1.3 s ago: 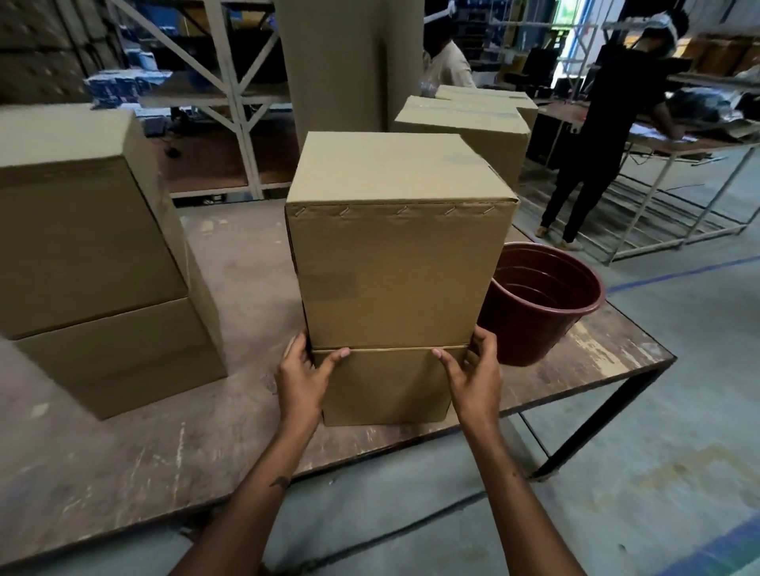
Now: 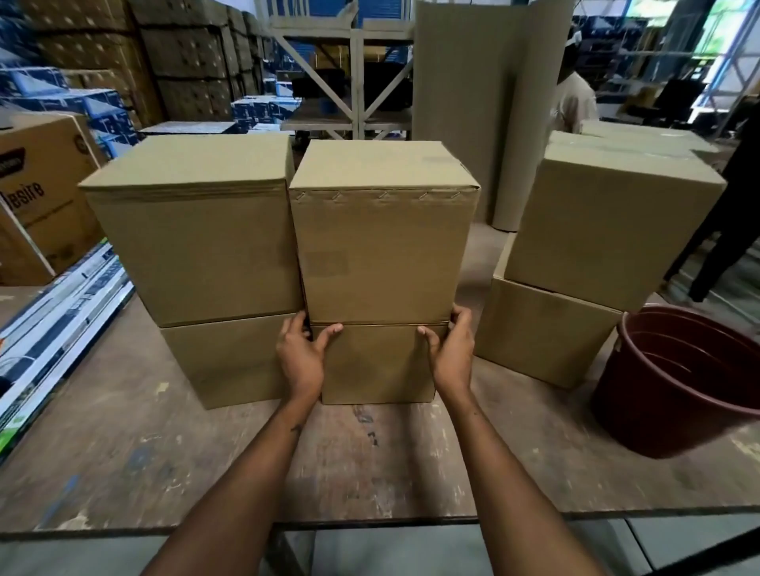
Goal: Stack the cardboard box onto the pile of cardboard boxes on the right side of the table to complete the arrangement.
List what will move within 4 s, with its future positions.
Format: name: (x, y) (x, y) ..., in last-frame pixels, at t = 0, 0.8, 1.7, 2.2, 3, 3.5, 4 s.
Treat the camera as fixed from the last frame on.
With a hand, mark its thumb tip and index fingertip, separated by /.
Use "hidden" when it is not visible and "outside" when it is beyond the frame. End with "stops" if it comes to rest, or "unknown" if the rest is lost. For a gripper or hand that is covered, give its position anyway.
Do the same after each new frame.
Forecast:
stack of two cardboard boxes: (584, 255) (584, 255) (579, 252) (569, 252) (523, 266) (495, 266) (484, 262)
left hand: (340, 319)/(310, 311) (412, 341)/(386, 323) (525, 289)/(492, 266) (535, 280)/(502, 265) (490, 311)/(464, 301) (487, 322)/(446, 309) (496, 330)/(449, 313)
right hand: (423, 324)/(446, 306) (469, 333)/(472, 316) (589, 334)/(634, 318) (586, 329)/(634, 309) (584, 322)/(604, 315) (559, 322)/(578, 311) (554, 319)/(576, 311)

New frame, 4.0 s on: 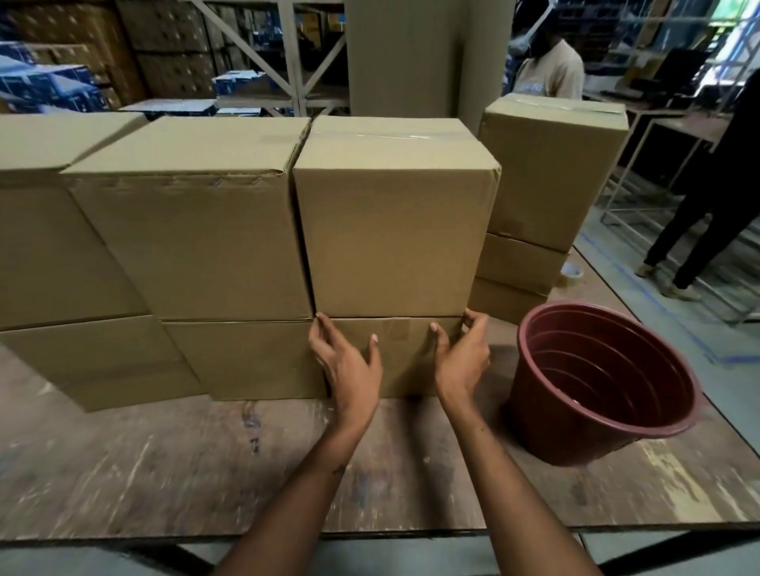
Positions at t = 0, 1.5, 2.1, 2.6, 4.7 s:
stack of two cardboard boxes: (389, 255) (344, 249) stops
stack of three cardboard boxes: (537, 204) (537, 204) (537, 204) (537, 219) (568, 252)
dark red plastic bucket: (597, 382) (654, 396) (670, 399) stops
left hand: (372, 334)/(319, 315) (608, 367)/(588, 367) (479, 265)/(450, 268) (456, 254)/(444, 256) (495, 353)/(457, 340)
right hand: (438, 322)/(464, 313) (541, 408)/(550, 388) (530, 317)/(558, 303) (527, 305)/(554, 288) (540, 346)/(573, 354)

